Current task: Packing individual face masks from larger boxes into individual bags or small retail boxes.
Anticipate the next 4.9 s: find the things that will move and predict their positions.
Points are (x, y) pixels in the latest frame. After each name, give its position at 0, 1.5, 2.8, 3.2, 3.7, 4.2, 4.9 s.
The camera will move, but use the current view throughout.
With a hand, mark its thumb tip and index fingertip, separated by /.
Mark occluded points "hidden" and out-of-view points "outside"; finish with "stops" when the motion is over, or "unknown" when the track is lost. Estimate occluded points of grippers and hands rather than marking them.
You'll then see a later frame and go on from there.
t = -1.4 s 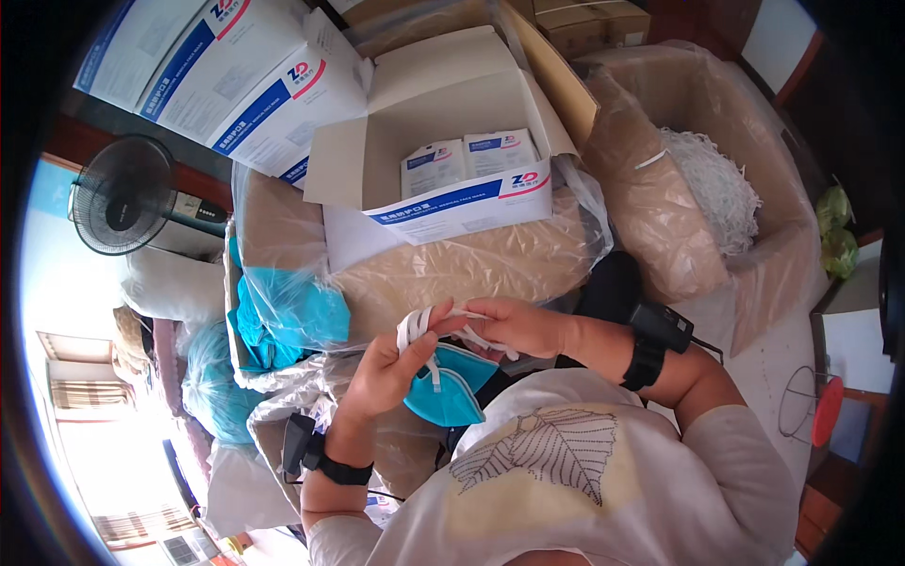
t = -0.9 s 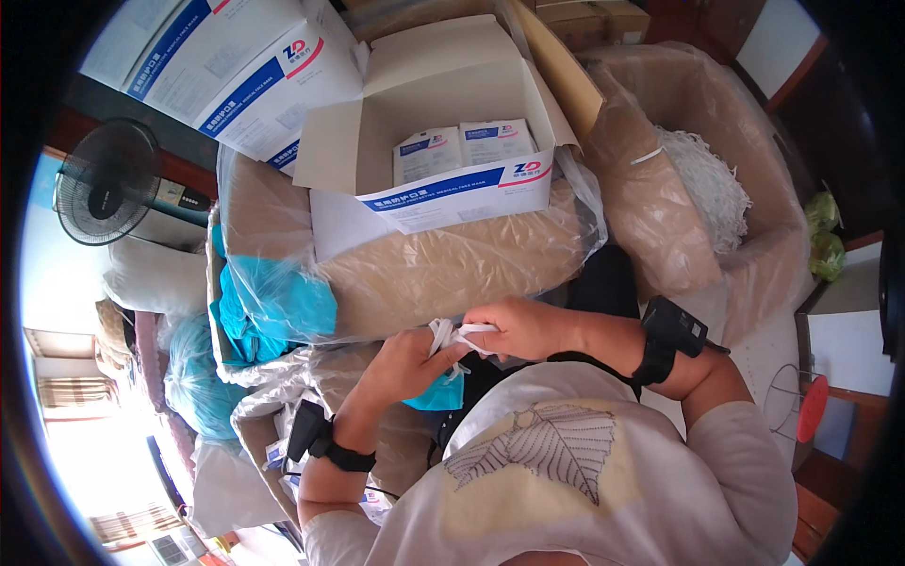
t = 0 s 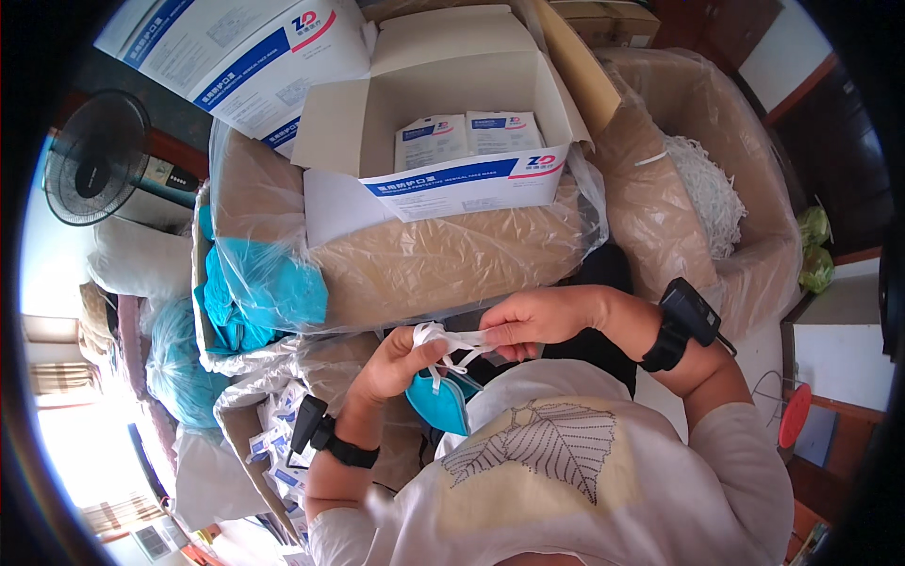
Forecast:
teal folded face masks: (441, 400) (424, 440) (451, 371) (433, 384) (398, 391) (435, 401) (432, 397)
bunch of white elastic straps: (447, 344) (459, 399) (429, 304) (433, 343) (379, 338) (424, 338) (426, 335)
left hand: (442, 343)/(449, 359) (440, 410)/(422, 419) (434, 323)/(441, 331) (422, 350)/(416, 358) (350, 332)/(379, 339) (400, 337)/(429, 342) (399, 317)/(432, 340)
right hand: (490, 343)/(492, 357) (570, 372)/(581, 380) (438, 346)/(447, 346) (492, 374)/(518, 384) (595, 312)/(591, 326) (453, 326)/(457, 351) (461, 350)/(473, 359)

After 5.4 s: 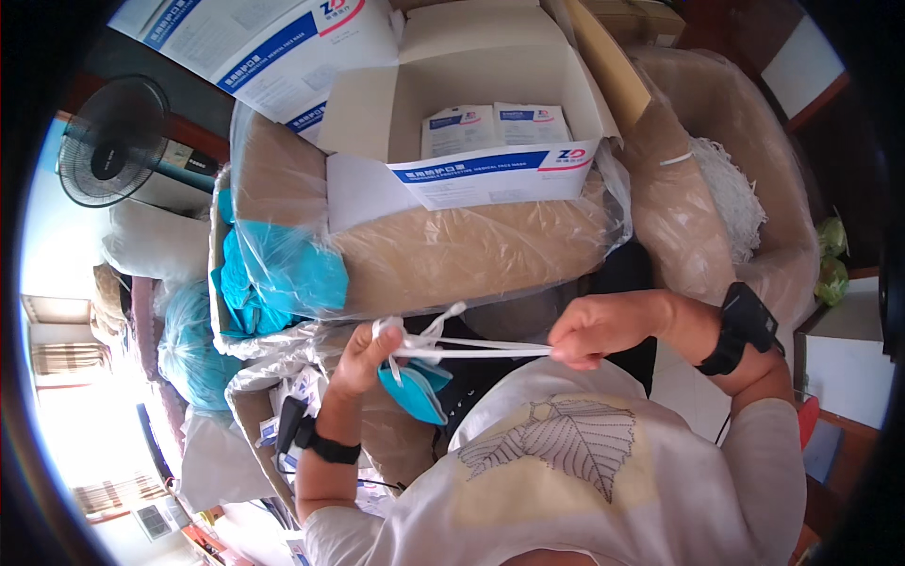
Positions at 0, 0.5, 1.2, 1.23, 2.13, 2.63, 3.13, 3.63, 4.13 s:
teal folded face masks: (416, 389) (428, 424) (442, 439) (442, 438) (449, 344) (452, 364) (457, 343) (487, 324) (491, 333)
bunch of white elastic straps: (427, 342) (462, 381) (473, 399) (472, 403) (412, 269) (459, 277) (437, 259) (494, 259) (484, 258)
left hand: (396, 330)/(409, 354) (438, 376)/(441, 395) (453, 398)/(453, 415) (456, 405)/(455, 421) (410, 295)/(426, 272) (425, 279)/(453, 292) (440, 251)/(415, 253) (457, 257)/(453, 236) (464, 286)/(462, 289)
right hand: (556, 361)/(591, 368) (622, 381)/(651, 389) (638, 374)/(660, 386) (647, 379)/(670, 390) (496, 333)/(489, 315) (468, 344)/(459, 317) (454, 329)/(453, 300) (487, 280)/(481, 273) (500, 254)/(476, 271)

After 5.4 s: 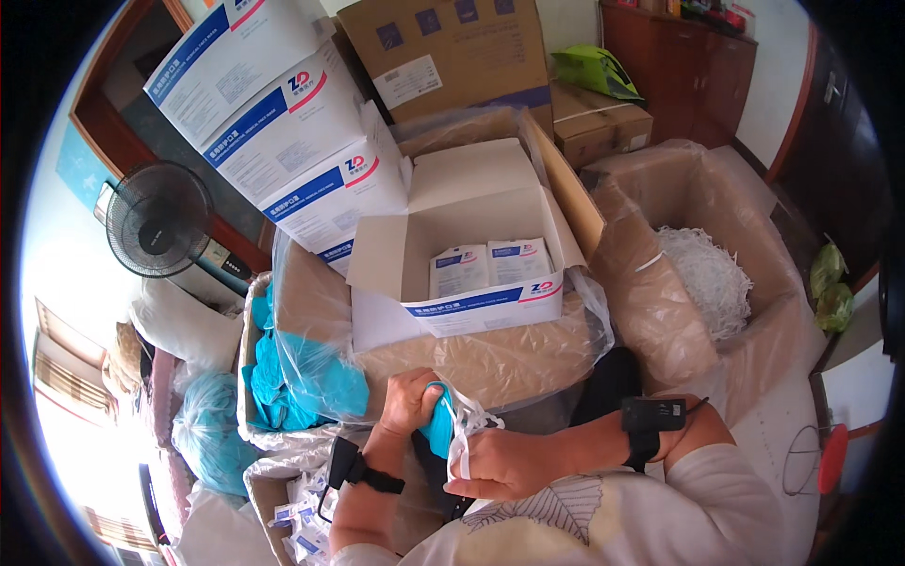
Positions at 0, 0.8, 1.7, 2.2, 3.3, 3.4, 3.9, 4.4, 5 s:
teal folded face masks: (440, 423) (374, 418) (435, 415) (453, 431) (429, 426) (421, 425) (326, 440) hidden hidden
bunch of white elastic straps: (465, 427) (420, 359) (469, 391) (470, 429) (416, 438) (418, 447) (514, 420) (666, 292) hidden
left hand: (445, 385)/(437, 388) (365, 370)/(423, 351) (378, 391)/(381, 380) (452, 397)/(432, 386) (425, 370)/(426, 385) (421, 370)/(421, 382) (287, 440)/(311, 431) (268, 378)/(263, 379) (289, 367)/(291, 356)
right hand: (456, 490)/(486, 484) (426, 409)/(422, 378) (468, 409)/(471, 394) (457, 423)/(455, 406) (427, 447)/(429, 440) (427, 459)/(430, 452) (528, 432)/(536, 435) (690, 294)/(682, 308) (717, 242)/(727, 251)

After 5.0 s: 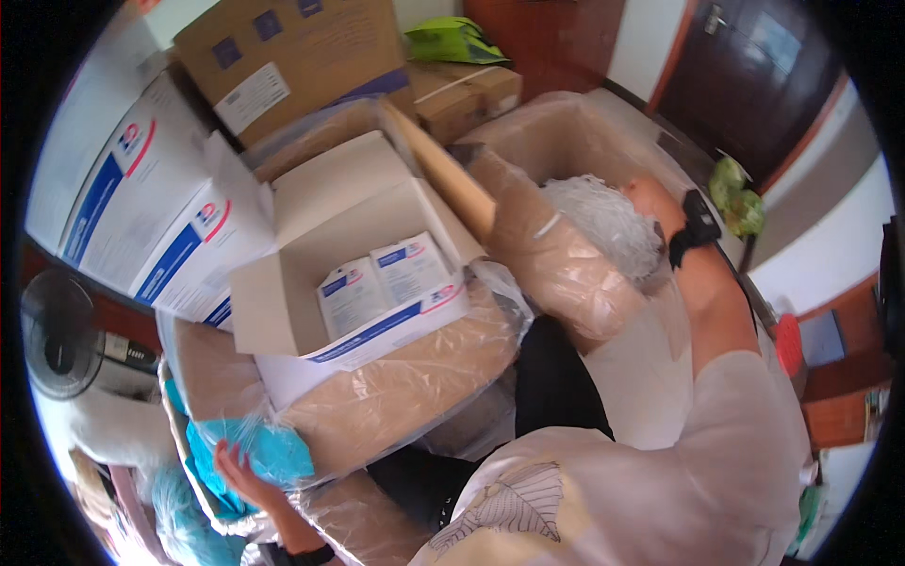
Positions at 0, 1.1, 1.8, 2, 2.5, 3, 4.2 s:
white printed mask pouch: (352, 296) (360, 298) (349, 230) (398, 323) (356, 390) (384, 436) (379, 473)
left hand: (222, 456)/(219, 442) (364, 344)/(355, 334) (308, 337)/(295, 319) (333, 348)/(344, 321) (327, 432)/(325, 411) (342, 477)/(320, 463) (312, 433)/(327, 432)
right hand: (620, 188)/(631, 195) (356, 270)/(360, 260) (379, 166)/(367, 157) (418, 244)/(392, 226) (431, 396)/(426, 396) (451, 437)/(457, 427) (494, 501)/(491, 488)

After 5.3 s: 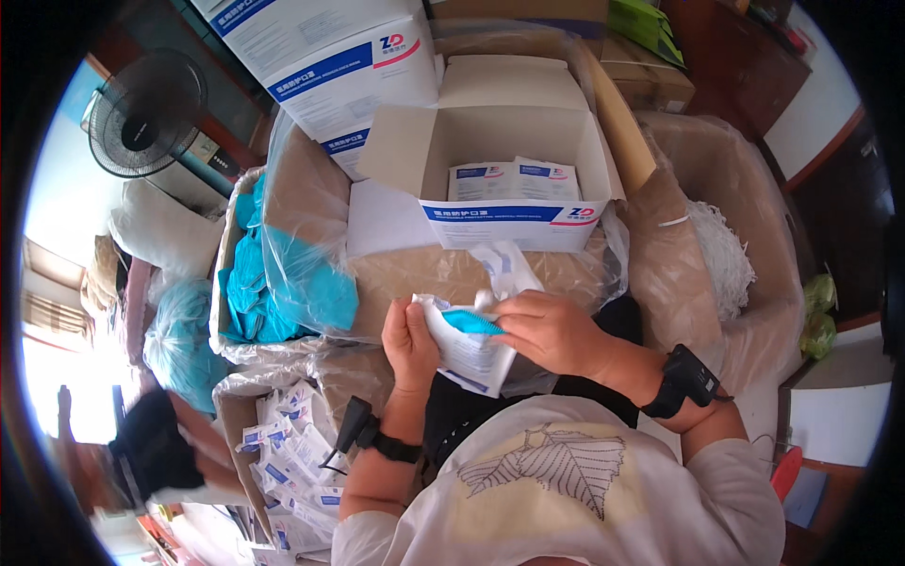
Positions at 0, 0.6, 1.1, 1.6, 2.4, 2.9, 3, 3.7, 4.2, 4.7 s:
white printed mask pouch: (470, 350) (452, 354) (424, 378) (301, 423) (301, 423) (301, 423) (301, 423) hidden hidden hidden
teal folded face masks: (472, 323) (558, 168) (510, 154) (534, 220) (509, 276) (529, 290) (527, 283) (461, 253) (459, 230) (486, 241)
left hand: (414, 305)/(425, 306) (385, 315)/(400, 322) (348, 360)/(360, 360) (323, 431)/(300, 416) (442, 291)/(456, 268) (467, 278)/(499, 261) (452, 280)/(498, 256) (410, 263)/(430, 236) (407, 235)/(417, 216) (444, 240)/(453, 220)
right hand: (503, 344)/(505, 328) (607, 201)/(583, 180) (576, 187)/(552, 163) (590, 226)/(564, 215) (587, 290)/(579, 277) (595, 293)/(581, 292) (587, 283)/(575, 282) (535, 277)/(535, 236) (494, 278)/(479, 270) (536, 267)/(524, 230)

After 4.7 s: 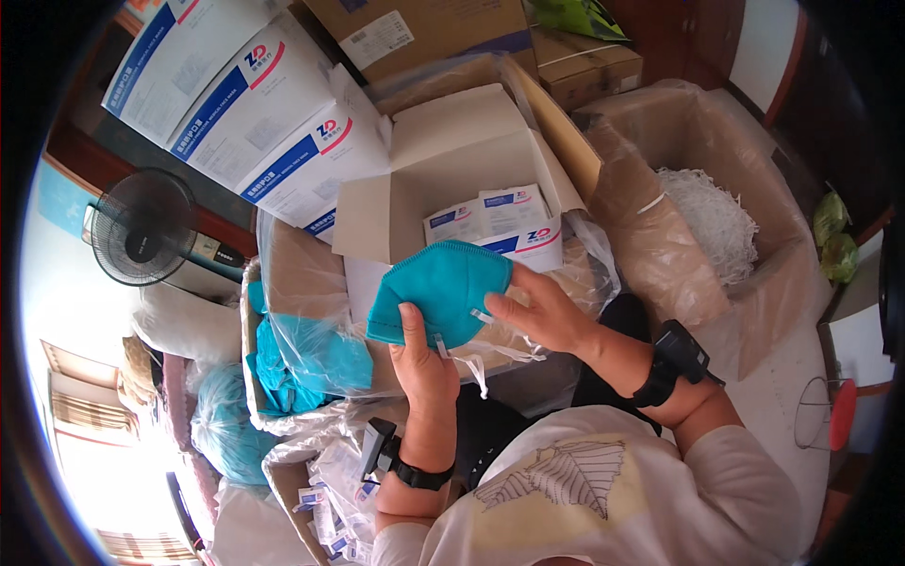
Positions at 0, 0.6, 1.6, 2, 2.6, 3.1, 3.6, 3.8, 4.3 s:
teal folded face masks: (440, 294) (517, 346) (412, 391) (392, 388) (360, 411) (371, 424) (466, 470) (488, 468) (460, 492)
left hand: (402, 304)/(411, 282) (515, 330)/(515, 304) (395, 295)/(424, 314) (363, 287)/(397, 305) (366, 339)/(377, 345) (389, 358)/(395, 357) (510, 414)/(512, 384) (514, 408)/(525, 409) (475, 430)/(479, 436)
right hand: (486, 308)/(476, 273) (519, 345)/(518, 343) (513, 357)/(510, 366) (490, 374)/(489, 388) (502, 373)/(497, 386) (494, 395)/(493, 404) (492, 406)/(496, 397) (495, 399)/(499, 396) (469, 418)/(468, 410)

